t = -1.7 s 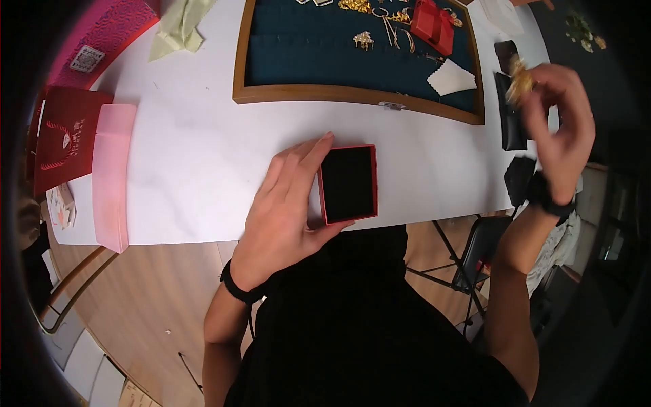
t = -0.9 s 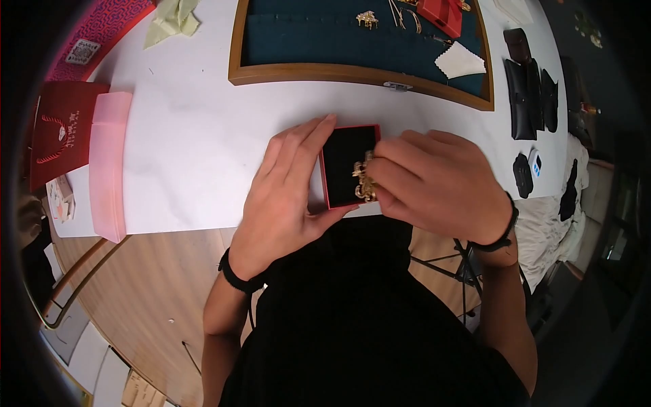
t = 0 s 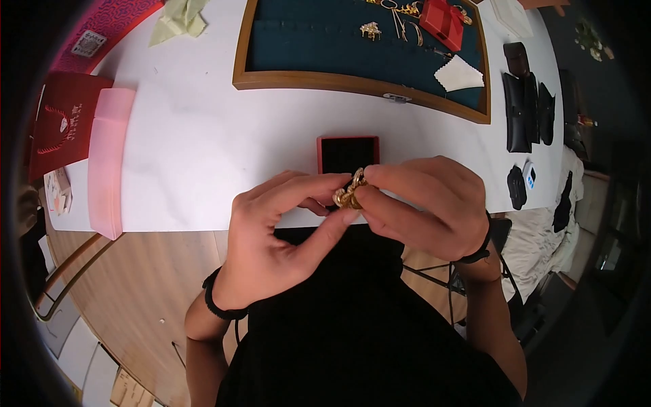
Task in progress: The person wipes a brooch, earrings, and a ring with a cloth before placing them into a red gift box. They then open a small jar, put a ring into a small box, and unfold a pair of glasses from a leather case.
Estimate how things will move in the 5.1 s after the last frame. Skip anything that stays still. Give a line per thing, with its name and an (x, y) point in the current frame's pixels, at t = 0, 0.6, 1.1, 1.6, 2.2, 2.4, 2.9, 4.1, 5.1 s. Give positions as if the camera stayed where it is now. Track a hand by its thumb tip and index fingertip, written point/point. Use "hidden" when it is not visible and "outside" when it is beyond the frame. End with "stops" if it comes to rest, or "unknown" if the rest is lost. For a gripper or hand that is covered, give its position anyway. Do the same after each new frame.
gold flower brooch: (351, 190) (369, 212) (366, 219) (366, 224) (358, 214) (360, 216) (362, 225) (354, 178) (354, 180)
left hand: (347, 217)/(345, 177) (345, 227)/(361, 195) (346, 232)/(360, 207) (348, 232)/(362, 210) (346, 234)/(360, 218) (347, 238)/(363, 218) (350, 238)/(364, 220) (334, 188)/(318, 144) (348, 217)/(338, 134)
right hand: (379, 204)/(370, 190) (372, 218)/(379, 182) (367, 224)/(378, 204) (365, 229)/(386, 215) (371, 231)/(384, 199) (374, 232)/(385, 204) (373, 240)/(381, 204) (372, 195)/(365, 153) (447, 41)/(455, 3)

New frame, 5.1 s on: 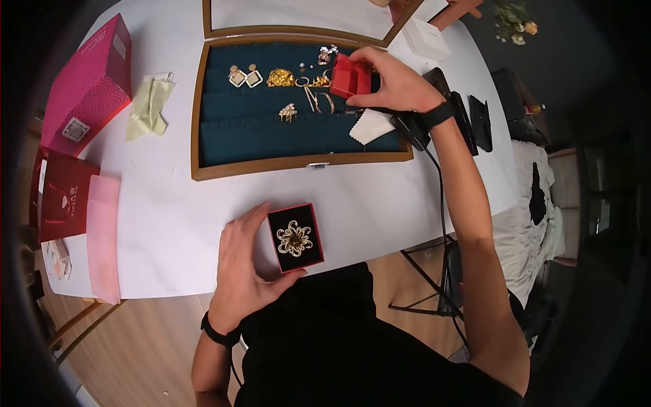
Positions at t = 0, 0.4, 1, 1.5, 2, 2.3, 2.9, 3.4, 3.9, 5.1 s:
small red box base with black lining: (295, 238) (295, 238) (273, 246) (281, 255) (289, 264) (293, 269) hidden hidden hidden hidden
red box lid with ribbon bow: (351, 77) (312, 202) (298, 238) (296, 241) (299, 243) (294, 237) (181, 241) (137, 215) stops
small white printed carton: (58, 259) (58, 259) (58, 259) (58, 259) (58, 259) (58, 259) (58, 259) (58, 259) (37, 257) (176, 107)
left hand: (296, 269)/(268, 207) (291, 270)/(268, 205) (292, 267)/(263, 197) (292, 274)/(277, 218) (286, 271)/(277, 219) (292, 277)/(276, 218) (177, 267)/(157, 239) (67, 272)/(50, 276) (49, 262)/(40, 273) (208, 150)/(132, 58)
right hand: (354, 99)/(356, 60) (339, 234)/(313, 158) (317, 265)/(288, 206) (322, 273)/(290, 205) (319, 273)/(288, 206) (306, 251)/(290, 202) (160, 235)/(156, 223) (121, 194)/(135, 176) (168, 165)/(175, 148) (229, 105)/(220, 92)

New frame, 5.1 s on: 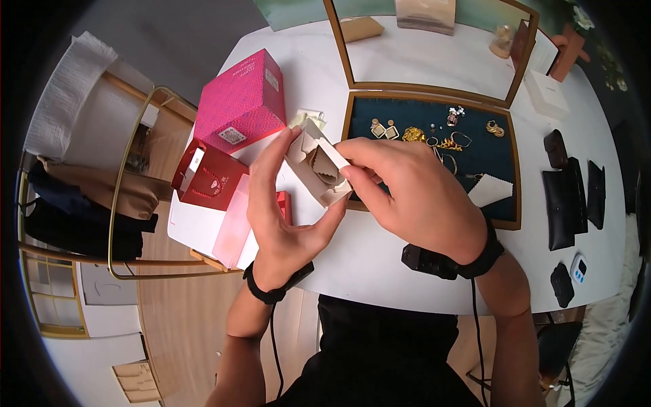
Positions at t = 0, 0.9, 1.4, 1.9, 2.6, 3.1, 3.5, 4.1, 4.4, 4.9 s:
small white printed carton: (319, 165) (317, 238) (332, 245) (323, 239) (302, 253) (326, 247) (335, 251) (348, 252) (339, 248) (351, 250)
white polishing cloth: (490, 190) (484, 192) (411, 216) (340, 228) (309, 251) hidden hidden hidden hidden hidden
pale yellow-green cloth: (307, 119) (307, 119) (307, 119) (307, 119) (302, 141) (316, 208) (344, 220) (351, 230) (347, 234) (353, 242)
left hand: (340, 193)/(288, 131) (330, 258)/(283, 224) (350, 266)/(306, 238) (341, 265)/(303, 239) (323, 273)/(279, 246) (344, 265)/(298, 234) (358, 271)/(321, 228) (361, 271)/(331, 237) (361, 267)/(329, 232) (370, 274)/(334, 233)
right hand: (352, 174)/(349, 163) (492, 204)/(491, 192) (409, 222)/(407, 206) (337, 263)/(337, 249) (314, 127)/(304, 126) (332, 217)/(310, 212) (357, 271)/(353, 260) (360, 245)/(360, 226) (357, 259)/(359, 253) (353, 284)/(373, 259)

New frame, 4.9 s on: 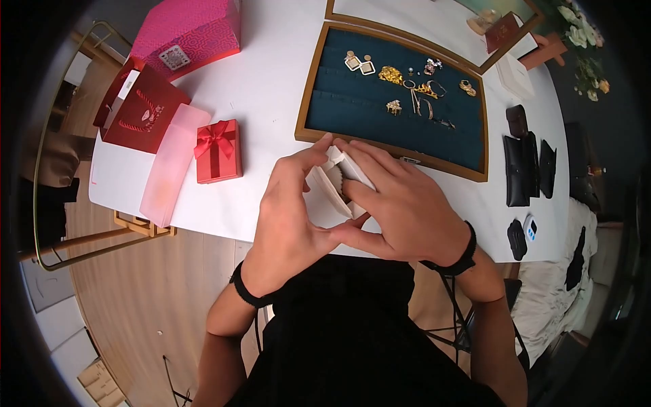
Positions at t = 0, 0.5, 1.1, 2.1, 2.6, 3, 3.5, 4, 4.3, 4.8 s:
small white printed carton: (341, 185) (348, 189) (334, 185) (316, 186) (312, 204) (321, 203) (319, 194) (247, 174) (147, 147) (210, 136)
pale yellow-green cloth: (335, 178) (348, 183) hidden hidden hidden hidden hidden hidden hidden hidden
left hand: (361, 216)/(324, 161) (364, 218)/(329, 165) (371, 216)/(338, 171) (352, 208)/(298, 139) (349, 228)/(320, 187) (354, 227)/(333, 190) (355, 221)/(335, 181) (273, 198)/(196, 158) (123, 196)/(69, 162) (117, 160)/(176, 116)
right hand: (344, 229)/(365, 197) (362, 238)/(368, 192) (364, 227)/(366, 192) (368, 229)/(383, 190) (351, 239)/(349, 196) (360, 233)/(356, 194) (367, 234)/(351, 202) (398, 220)/(393, 188) (392, 218)/(384, 189) (321, 167)/(305, 76)

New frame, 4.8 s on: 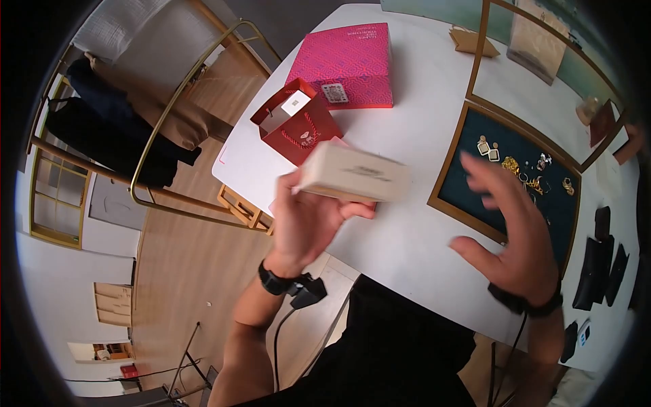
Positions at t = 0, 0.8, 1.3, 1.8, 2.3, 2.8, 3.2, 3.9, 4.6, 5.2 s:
small white printed carton: (354, 173) (366, 106) (361, 114) (368, 134) stops
large pink patterned box lid: (343, 64) (343, 64) (343, 64) (343, 64) (343, 64) (342, 65) (360, 33) (474, 199) (481, 303) (487, 279)
left hand: (295, 169)/(356, 159) (300, 149)/(265, 121) (288, 148)/(246, 122) (308, 61)/(291, 92) (310, 49)/(286, 65) (317, 33)/(325, 63) (323, 11)/(330, 21) (391, 204)/(407, 197) (433, 327)/(439, 290) (448, 285)/(450, 257)
right hand: (456, 239)/(466, 178) (373, 109)/(381, 95) (397, 126)/(414, 107) (503, 180)/(521, 191) (406, 64)/(417, 100) (386, 52)/(371, 69) (412, 36)/(392, 45) (564, 281)/(542, 252) (506, 377)/(511, 352) (535, 333)/(518, 320)

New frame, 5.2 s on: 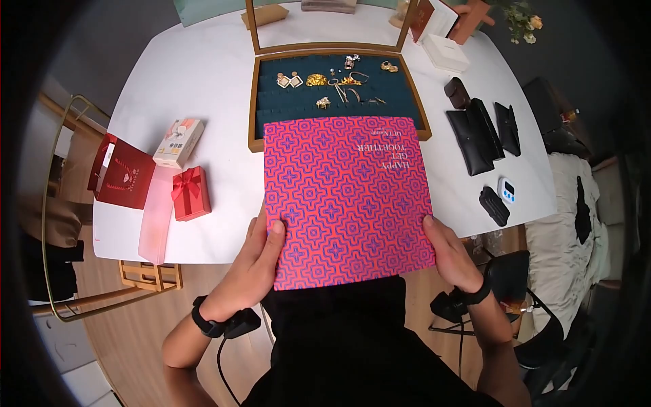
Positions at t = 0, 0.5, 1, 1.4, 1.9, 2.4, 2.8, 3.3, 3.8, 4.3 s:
large pink patterned box lid: (346, 200) (344, 175) (332, 189) (324, 201) (351, 217) (331, 210) (336, 211) (340, 198) (339, 185) (334, 180)
left hand: (279, 223)/(281, 200) (255, 186)/(275, 182) (259, 218)/(250, 187) (300, 284)/(218, 221) (284, 298)/(251, 212) (262, 271)/(266, 243) (261, 243)/(267, 227) (256, 231)/(265, 212) (243, 223)/(254, 201) (252, 232)/(252, 199)
right hand: (428, 215)/(406, 217) (424, 188)/(406, 183) (421, 249)/(412, 214) (414, 183)/(415, 148) (434, 156)/(429, 143) (416, 195)/(395, 195) (419, 184)/(394, 194) (433, 175)/(402, 181) (441, 174)/(408, 177) (452, 178)/(413, 178)

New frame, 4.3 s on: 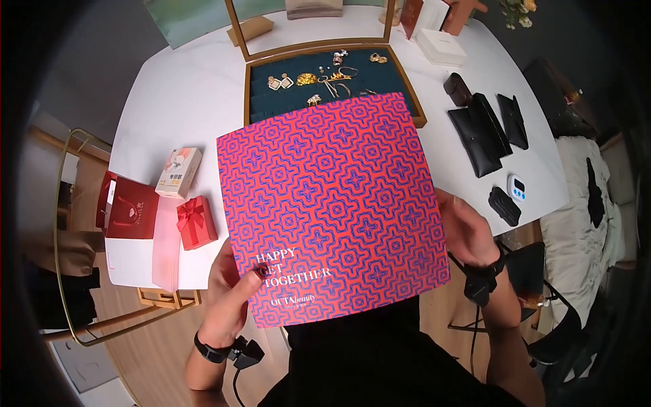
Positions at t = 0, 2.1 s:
large pink patterned box lid: (331, 209) (130, 161)
left hand: (252, 272)/(253, 231) (175, 160)/(99, 130)
right hand: (456, 192)/(416, 194) (97, 134)/(95, 117)

